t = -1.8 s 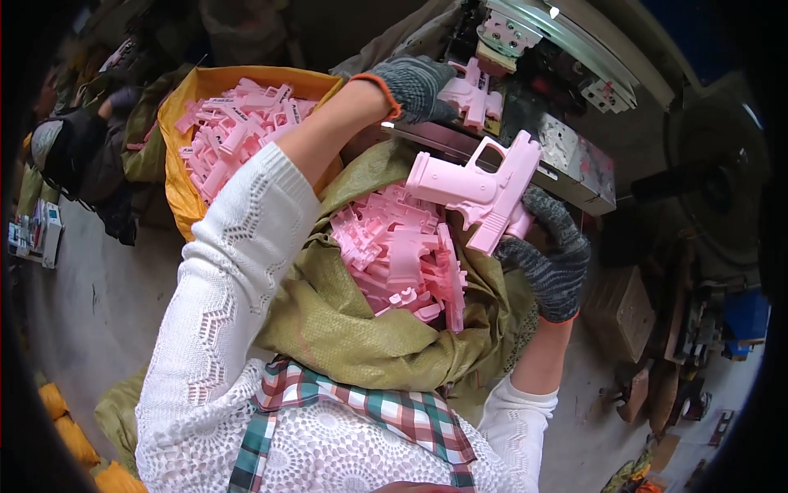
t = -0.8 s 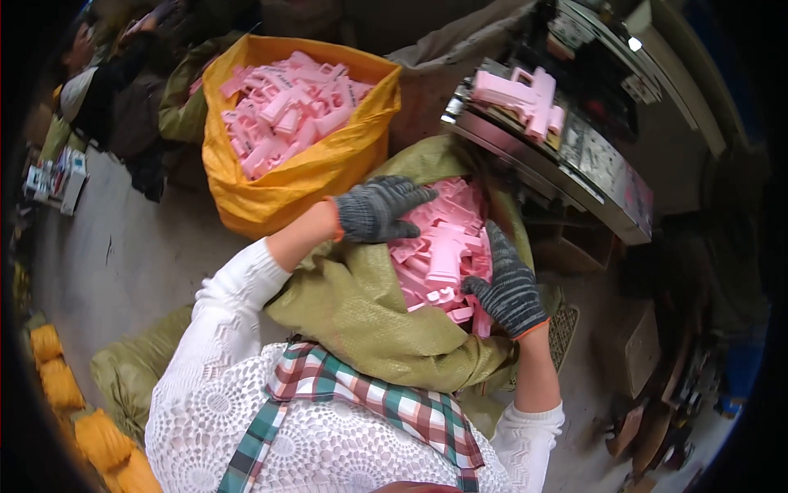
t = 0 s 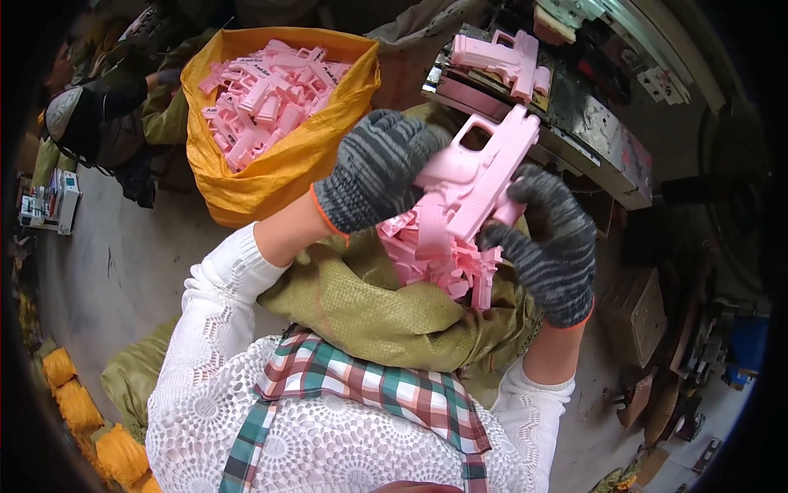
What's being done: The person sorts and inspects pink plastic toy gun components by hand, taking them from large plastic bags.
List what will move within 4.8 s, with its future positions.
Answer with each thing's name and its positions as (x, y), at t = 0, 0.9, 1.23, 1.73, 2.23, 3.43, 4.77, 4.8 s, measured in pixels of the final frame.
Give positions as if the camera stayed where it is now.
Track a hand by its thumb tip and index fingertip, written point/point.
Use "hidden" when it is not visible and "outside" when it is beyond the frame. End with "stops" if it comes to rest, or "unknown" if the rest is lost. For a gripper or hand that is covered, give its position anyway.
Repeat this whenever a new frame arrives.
pink toy gun shell: (505, 60) (367, 32) (274, 45) hidden hidden hidden hidden hidden
pink toy gun shell: (478, 175) (525, 88) (507, 62) (507, 62) (507, 62) (315, 77) hidden hidden
pink toy gun shell: (437, 221) (437, 221) (437, 221) (473, 208) (444, 163) (528, 88) (501, 59) (501, 59)
pink toy gun shell: hidden hidden hidden hidden hidden hidden (450, 209) (462, 197)
left hand: (432, 182)/(450, 132) (339, 72)/(333, 29) (327, 149)/(328, 108) (380, 233)/(404, 196) (415, 152)/(429, 153) (301, 113)/(291, 78) (410, 177)/(425, 139) (430, 201)/(445, 176)
right hand: (496, 237)/(522, 187) (545, 133)/(560, 97) (551, 107)/(554, 85) (494, 205)/(506, 182) (513, 211)/(540, 178) (548, 141)/(557, 103) (485, 221)/(507, 173) (485, 213)/(510, 162)

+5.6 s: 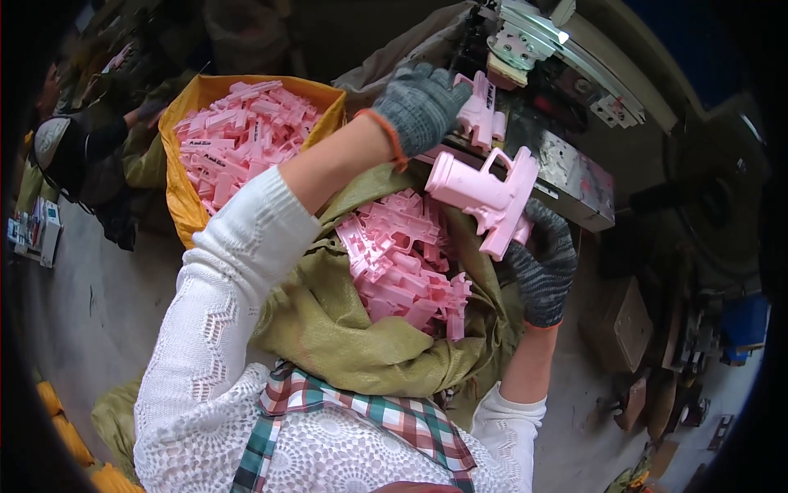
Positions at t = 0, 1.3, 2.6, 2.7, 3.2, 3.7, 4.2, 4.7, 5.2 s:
pink toy gun shell: (492, 197) (466, 110) (409, 103) (298, 99) hidden hidden hidden hidden hidden
pink toy gun shell: hidden (449, 216) (506, 178) (489, 155) (462, 110) (462, 110) (462, 110) (475, 113) (260, 125)
pink toy gun shell: hidden hidden hidden hidden hidden (412, 237) (418, 245) (477, 211) (475, 121)
left hand: (451, 127)/(463, 89) (352, 262)/(361, 214) (367, 129)/(371, 89) (287, 132)/(280, 87) (349, 313)/(363, 289) (334, 303)/(341, 282) (382, 255)/(406, 240) (452, 125)/(450, 81) (247, 159)/(231, 115)
right hand: (505, 245)/(527, 213) (492, 231)/(486, 210) (511, 223)/(535, 187) (505, 198)/(523, 163) (442, 242)/(432, 200) (443, 269)/(435, 240) (455, 278)/(456, 240) (500, 263)/(524, 229) (500, 162)/(507, 129)

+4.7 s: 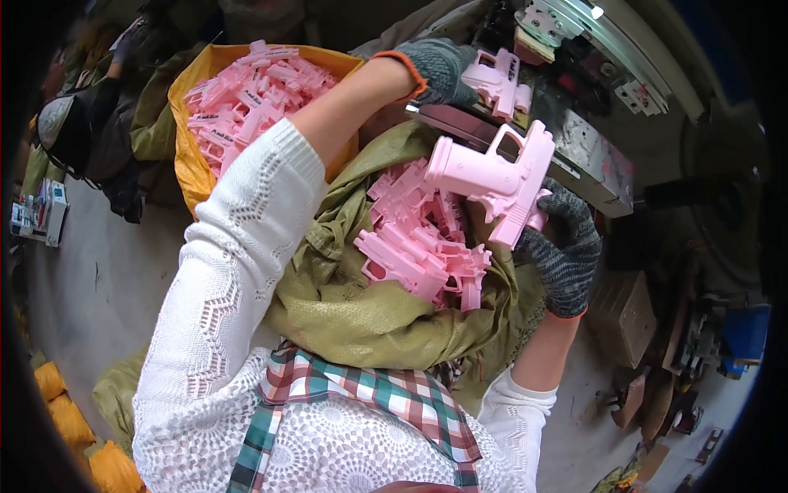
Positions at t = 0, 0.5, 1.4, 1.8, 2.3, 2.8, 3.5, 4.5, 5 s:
pink toy gun shell: (496, 83) (270, 89) hidden hidden hidden hidden hidden hidden hidden
pink toy gun shell: (499, 179) (497, 90) (489, 80) (489, 80) (489, 80) (376, 66) hidden hidden hidden
pink toy gun shell: hidden hidden (496, 252) (435, 218) (515, 169) (517, 119) (491, 81) (491, 81) (412, 77)
pink toy gun shell: hidden hidden hidden hidden hidden hidden hidden (507, 168) (516, 131)
left hand: (471, 93)/(470, 50) (257, 124)/(241, 79) (387, 334)/(404, 318) (421, 213)/(436, 203) (457, 90)/(452, 45) (343, 104)/(338, 58) (361, 231)/(364, 207) (441, 120)/(442, 59) (365, 105)/(368, 63)
right hand: (519, 236)/(545, 202) (520, 134)/(528, 101) (514, 269)/(528, 234) (469, 273)/(476, 235) (533, 226)/(553, 206) (535, 165)/(549, 136) (396, 195)/(384, 171) (529, 227)/(555, 187) (536, 177)/(555, 143)

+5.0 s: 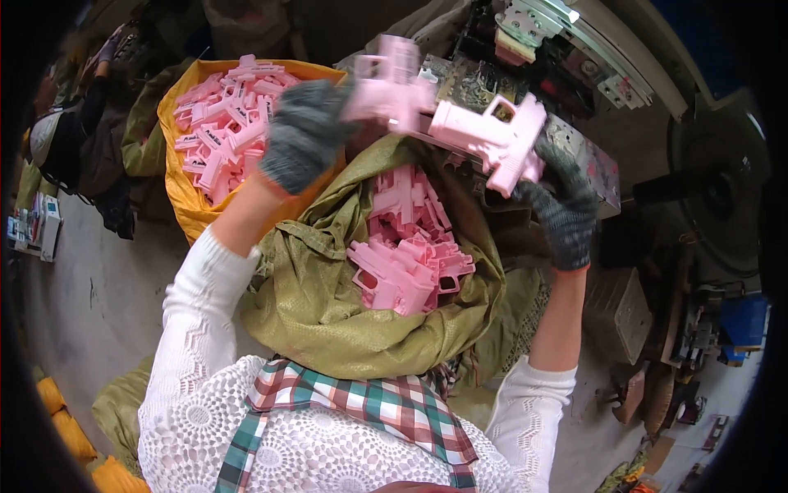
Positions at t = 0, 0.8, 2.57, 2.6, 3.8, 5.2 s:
pink toy gun shell: (497, 138) (471, 82) (273, 111) (261, 118) hidden hidden
pink toy gun shell: (394, 275) (386, 284) (482, 98) (475, 93) (471, 86) (479, 86)
pink toy gun shell: hidden hidden hidden hidden (397, 279) (494, 167)
left hand: (347, 121)/(348, 79) (341, 350)/(366, 343) (284, 146)/(271, 103) (262, 151)/(246, 111) (362, 273)/(356, 254) (448, 99)/(457, 63)
right hand: (520, 184)/(537, 148) (393, 285)/(383, 248) (513, 144)/(518, 110) (513, 133)/(513, 101) (406, 257)/(406, 217) (505, 219)/(531, 179)

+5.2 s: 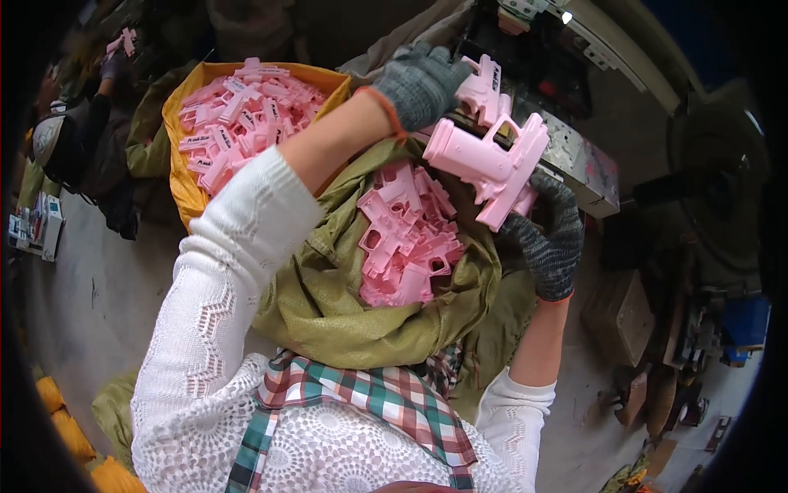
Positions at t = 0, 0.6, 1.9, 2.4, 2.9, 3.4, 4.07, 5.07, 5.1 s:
pink toy gun shell: (495, 166) (474, 94) (474, 94) (345, 72) hidden hidden hidden hidden hidden
pink toy gun shell: hidden hidden (466, 205) (499, 131) (471, 92) (471, 92) (471, 92) hidden hidden
pink toy gun shell: hidden hidden hidden hidden hidden (448, 240) (449, 207) (475, 94) (471, 92)
left hand: (451, 102)/(460, 67) (334, 181)/(350, 141) (442, 91)/(435, 49) (319, 115)/(310, 72) (374, 259)/(390, 220) (374, 280)/(385, 246) (412, 217)/(436, 160) (294, 155)/(274, 108) (311, 170)/(292, 121)
right hand: (506, 218)/(530, 179) (511, 135)/(514, 109) (489, 256)/(514, 216) (515, 173)/(528, 139) (480, 193)/(476, 172) (482, 245)/(480, 228) (462, 249)/(478, 212) (514, 125)/(512, 94) (515, 125)/(515, 94)

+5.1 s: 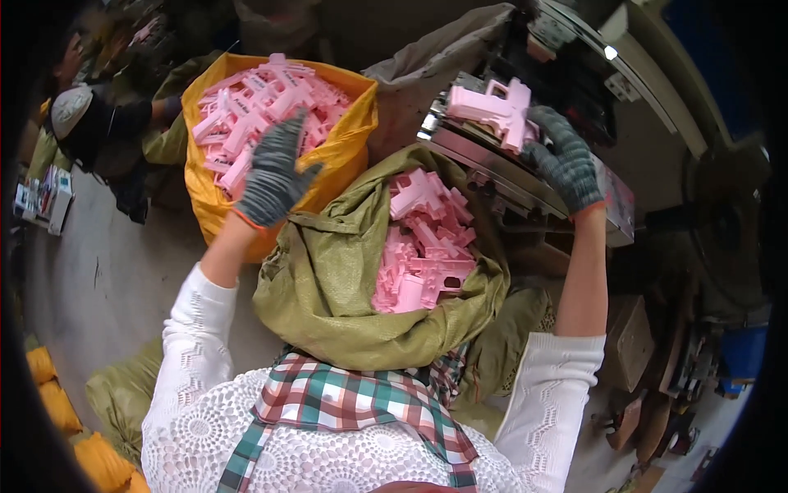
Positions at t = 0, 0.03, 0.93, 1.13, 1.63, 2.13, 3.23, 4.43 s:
pink toy gun shell: hidden hidden (432, 281) (442, 252) (454, 233) (521, 181) (491, 109) (356, 85)
pink toy gun shell: hidden hidden hidden hidden hidden hidden (450, 247) (514, 132)
green woven sack: (382, 266) (382, 266) (369, 284) (366, 289) (384, 278) stops
left hand: (312, 158)/(295, 110) (328, 174)/(312, 124) (302, 280)/(312, 259) (318, 267)/(329, 239) (404, 248)/(426, 206) (477, 124)/(486, 85) (412, 241)/(422, 192) (331, 122)/(323, 76)
right hand: (535, 146)/(535, 114) (536, 146)/(538, 114) (462, 286)/(459, 272) (476, 268)/(478, 251) (481, 271)/(487, 239) (540, 230)/(560, 201) (469, 273)/(466, 245) (530, 174)/(547, 141)

